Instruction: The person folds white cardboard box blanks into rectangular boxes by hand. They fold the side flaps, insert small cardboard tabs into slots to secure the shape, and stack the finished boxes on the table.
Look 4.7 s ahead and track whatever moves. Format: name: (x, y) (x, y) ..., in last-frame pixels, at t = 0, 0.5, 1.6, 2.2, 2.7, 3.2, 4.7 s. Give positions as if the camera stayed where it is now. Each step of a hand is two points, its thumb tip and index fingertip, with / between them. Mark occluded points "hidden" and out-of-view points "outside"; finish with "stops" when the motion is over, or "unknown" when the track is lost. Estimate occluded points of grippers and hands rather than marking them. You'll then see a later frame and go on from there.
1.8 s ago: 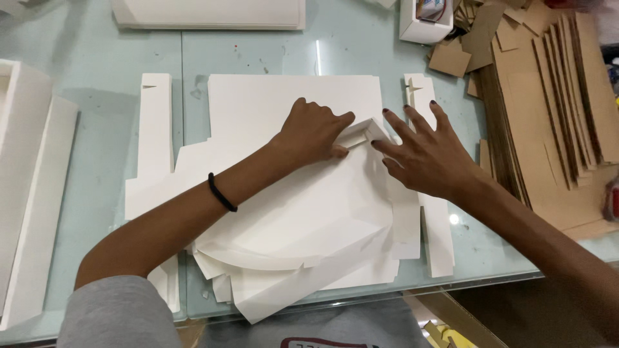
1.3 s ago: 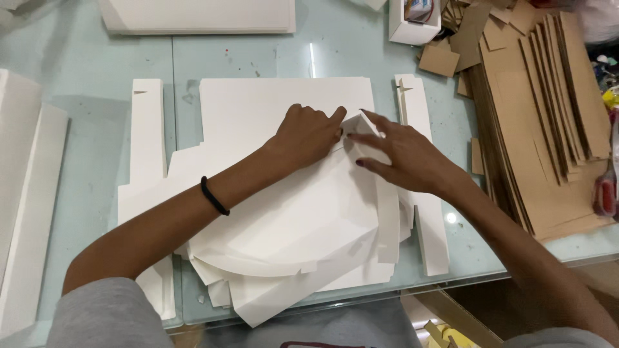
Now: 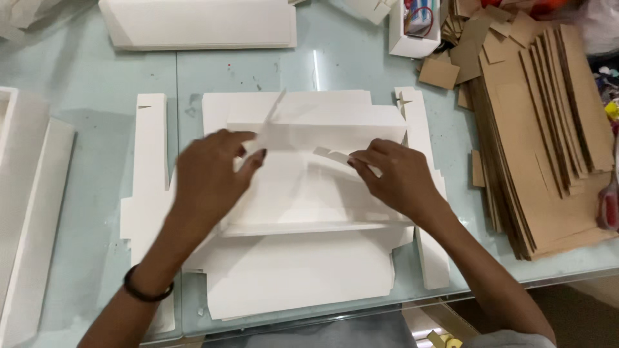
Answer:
white cardboard box blank: (314, 174) (328, 181) (331, 186) (329, 185) (325, 190) (326, 192) (326, 175)
small brown cardboard tab: (477, 168) (477, 168) (452, 165) (443, 75) (258, 144) (237, 160) hidden
small brown cardboard tab: (439, 72) (439, 72) (439, 72) (446, 69) (265, 142) hidden (411, 132)
left hand: (259, 153)/(252, 136) (307, 177)/(301, 172) (199, 168)/(202, 163) (230, 190)/(230, 181) (248, 223)/(225, 158) (246, 220)/(224, 156) (294, 226)/(291, 214)
right hand: (358, 163)/(355, 155) (356, 178)/(354, 178) (456, 184)/(462, 157) (457, 77)/(465, 70) (300, 133)/(282, 132) (270, 141)/(258, 144) (418, 134)/(412, 120)

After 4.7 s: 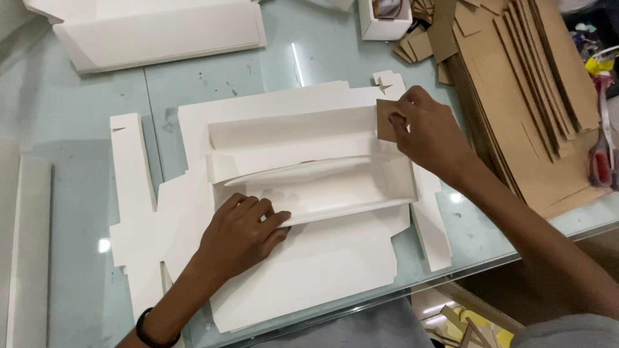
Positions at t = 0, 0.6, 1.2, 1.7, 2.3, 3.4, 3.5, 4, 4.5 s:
white cardboard box blank: (311, 174) (311, 174) (315, 175) (319, 175) (315, 180) (317, 180) (319, 184) (319, 190) (315, 191)
long brown cardboard strip: hidden hidden (561, 69) (320, 140) (308, 166) (314, 174) (313, 175) (314, 177) hidden
left hand: (287, 231)/(282, 219) (285, 230)/(284, 218) (291, 231)/(292, 219) (260, 196)/(264, 178) (249, 180)/(252, 163) (236, 179)/(235, 177) (235, 180)/(230, 173) (224, 174)/(223, 185) (198, 156)/(222, 172)
right hand: (396, 120)/(389, 107) (382, 147)/(411, 167) (572, 85)/(587, 95) (414, 137)/(413, 126) (370, 166)/(356, 161) (396, 173)/(387, 170) (395, 173)/(388, 167) (398, 179)/(406, 172) (424, 163)/(406, 174)

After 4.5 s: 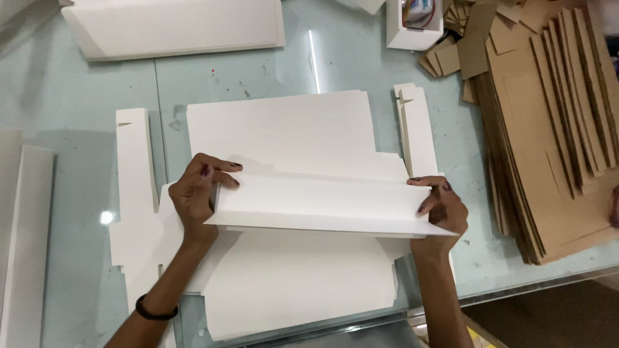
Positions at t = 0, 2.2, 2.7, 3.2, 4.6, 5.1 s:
white cardboard box blank: (174, 15) (174, 15) (174, 15) outside (300, 202) (309, 207)
right hand: (441, 190)/(421, 200) (407, 163)/(397, 158) (352, 113)/(341, 108) (219, 46)/(222, 6) (469, 157)/(440, 172) (469, 146)/(464, 139)

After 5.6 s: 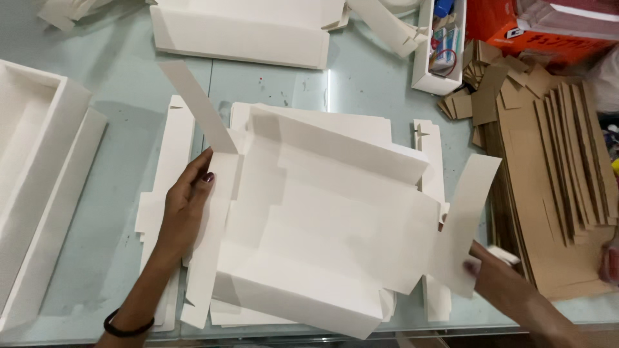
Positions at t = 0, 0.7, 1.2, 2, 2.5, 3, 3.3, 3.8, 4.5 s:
white cardboard box blank: (324, 217) (323, 214) (324, 206) (338, 203) (340, 204) (321, 208) stops
long brown cardboard strip: hidden hidden hidden (601, 148) (592, 143) (441, 156) (321, 166) (338, 164) (336, 170)
left hand: (209, 179)/(210, 150) (214, 184)/(217, 158) (229, 183)/(236, 143) (265, 164)/(265, 140) (261, 163)/(259, 138) (259, 166)/(253, 140) (260, 166)/(255, 141) (256, 163)/(263, 155) (262, 163)/(268, 155)
right hand: (466, 260)/(443, 229) (450, 252)/(433, 256) (416, 206)/(426, 165) (583, 192)/(607, 180) (587, 186)/(589, 180) unknown

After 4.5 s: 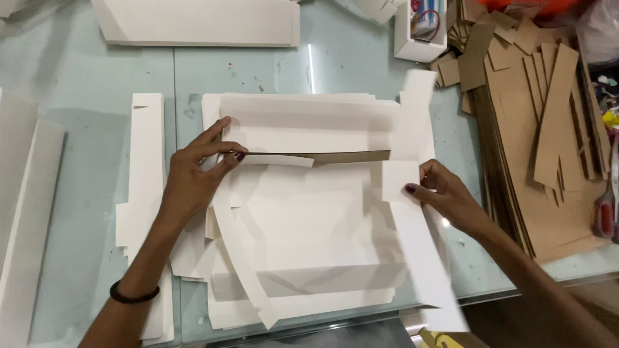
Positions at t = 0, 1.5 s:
long brown cardboard strip: (321, 156) (312, 176)
left hand: (241, 157)/(246, 148) (236, 171)/(234, 168)
right hand: (415, 187)/(419, 180) (392, 178)/(387, 172)

